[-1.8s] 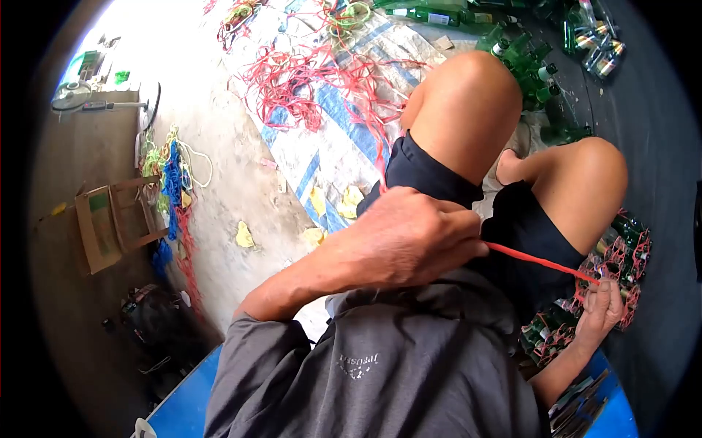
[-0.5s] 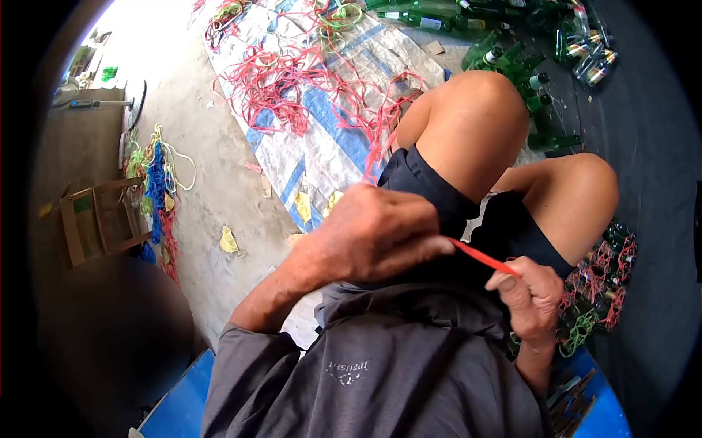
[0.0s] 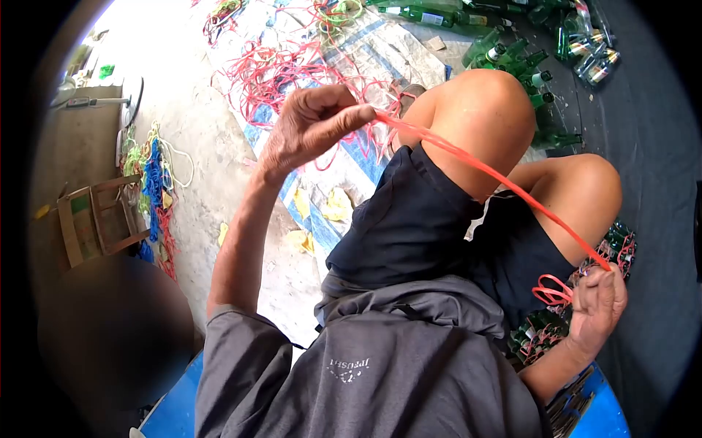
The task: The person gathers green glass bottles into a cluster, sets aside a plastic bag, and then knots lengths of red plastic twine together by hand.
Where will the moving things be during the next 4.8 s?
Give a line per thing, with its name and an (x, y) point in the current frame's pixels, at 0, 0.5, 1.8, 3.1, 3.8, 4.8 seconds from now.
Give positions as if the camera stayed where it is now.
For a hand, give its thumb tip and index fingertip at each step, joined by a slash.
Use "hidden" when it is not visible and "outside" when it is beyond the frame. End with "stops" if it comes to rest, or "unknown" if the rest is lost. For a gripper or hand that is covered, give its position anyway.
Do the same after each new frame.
length of red plastic twine: (496, 175) (501, 196) (460, 158) (474, 154) (456, 143) (431, 147)
left hand: (373, 115)/(350, 125) (394, 102)/(376, 111) (418, 177)/(415, 153) (312, 120)/(316, 106) (275, 91)/(275, 122) (251, 87)/(268, 83)
right hand: (614, 273)/(593, 288) (603, 321)/(596, 319) (491, 177)/(481, 179) (570, 194)/(552, 193) (602, 204)/(581, 196) (617, 269)/(605, 264)

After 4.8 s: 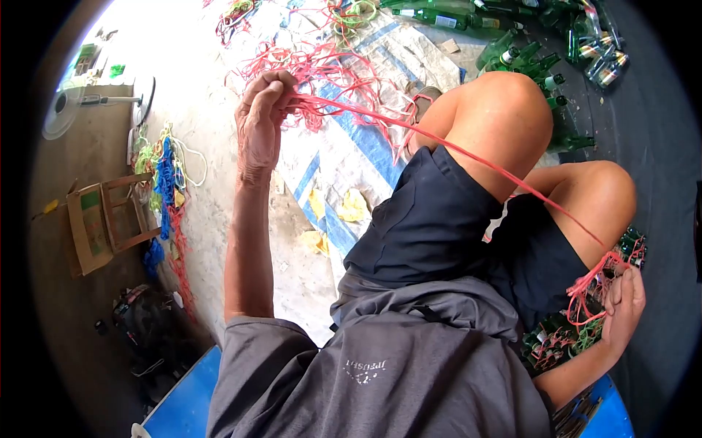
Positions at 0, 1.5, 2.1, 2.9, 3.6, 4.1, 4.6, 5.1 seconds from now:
length of red plastic twine: (455, 148) (485, 142) (486, 149) (483, 142) (487, 157) (490, 166) (483, 166) (498, 162)
left hand: (274, 84)/(291, 80) (454, 172)/(451, 139) (457, 162)/(458, 155) (456, 164)/(456, 149) (457, 172)/(461, 159) (457, 175)/(462, 161) (455, 169)/(457, 160) (459, 189)/(466, 181)
right hand: (629, 271)/(618, 266) (543, 149)/(521, 161) (537, 169)/(516, 179) (532, 199)/(545, 180) (478, 177)/(476, 173) (491, 187)/(483, 187) (488, 195)/(482, 201) (492, 189)/(495, 196)

